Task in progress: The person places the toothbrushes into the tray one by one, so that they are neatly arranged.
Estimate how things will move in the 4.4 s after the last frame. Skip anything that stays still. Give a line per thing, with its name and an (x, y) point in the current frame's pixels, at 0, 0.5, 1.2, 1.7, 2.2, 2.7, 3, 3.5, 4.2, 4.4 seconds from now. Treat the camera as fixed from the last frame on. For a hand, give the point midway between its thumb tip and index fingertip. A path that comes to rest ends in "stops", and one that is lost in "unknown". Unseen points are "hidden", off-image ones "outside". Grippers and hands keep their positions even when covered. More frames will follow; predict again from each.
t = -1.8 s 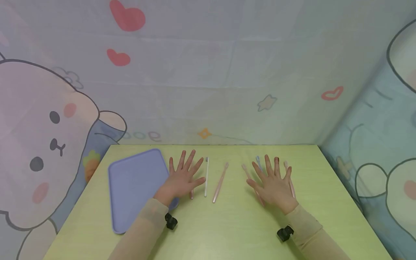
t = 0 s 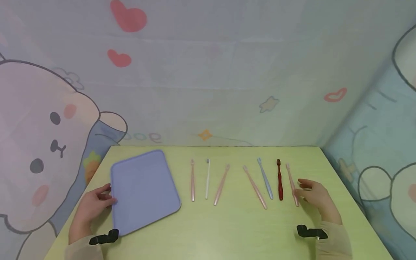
lavender plastic tray: (144, 191) (150, 187) (156, 186) stops
pink toothbrush: (292, 184) (292, 184) (292, 184) (292, 184) (293, 185) (287, 178) (276, 173) (235, 174) (180, 179) (170, 180)
left hand: (119, 188) (126, 183) (132, 182) stops
right hand: (289, 182) (288, 183) (287, 185) (287, 185) (288, 187) (281, 180) (270, 175) (232, 176) (179, 182) (170, 183)

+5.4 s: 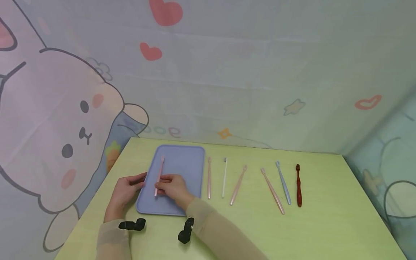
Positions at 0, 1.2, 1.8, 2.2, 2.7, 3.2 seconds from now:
right hand: (159, 178) (153, 180) (153, 181) (152, 182) (156, 180) (169, 182)

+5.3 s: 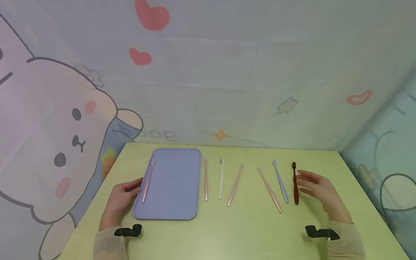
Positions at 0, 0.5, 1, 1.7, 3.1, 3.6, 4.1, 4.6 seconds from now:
right hand: (291, 173) (292, 179) (291, 181) (289, 181) (288, 181) (289, 182) stops

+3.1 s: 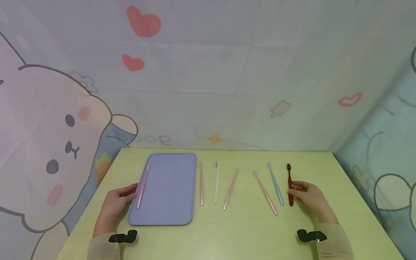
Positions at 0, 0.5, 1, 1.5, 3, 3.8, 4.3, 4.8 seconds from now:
dark red toothbrush: (290, 185) (289, 185) (290, 185) (291, 186) (292, 186) (285, 183) (283, 182) (279, 179)
right hand: (284, 183) (284, 184) (284, 186) (285, 186) (285, 185) (278, 181) (277, 180) (272, 178)

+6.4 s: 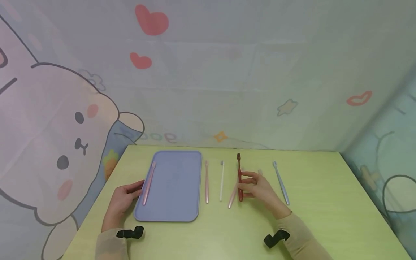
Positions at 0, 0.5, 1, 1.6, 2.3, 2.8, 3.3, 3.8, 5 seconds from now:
dark red toothbrush: (240, 177) (228, 179) (211, 185) (201, 188) (180, 193) (172, 195) (163, 192) (159, 186) (157, 183)
right hand: (237, 176) (225, 178) (209, 183) (199, 187) (180, 192) (172, 193) (163, 191) (160, 184) (157, 181)

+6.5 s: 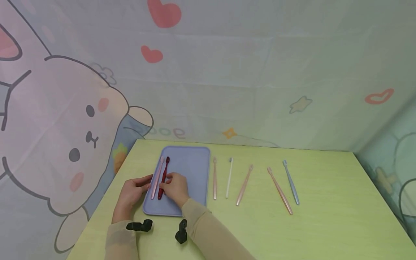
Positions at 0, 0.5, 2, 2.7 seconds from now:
right hand: (165, 177) (165, 178) (167, 179) (174, 184)

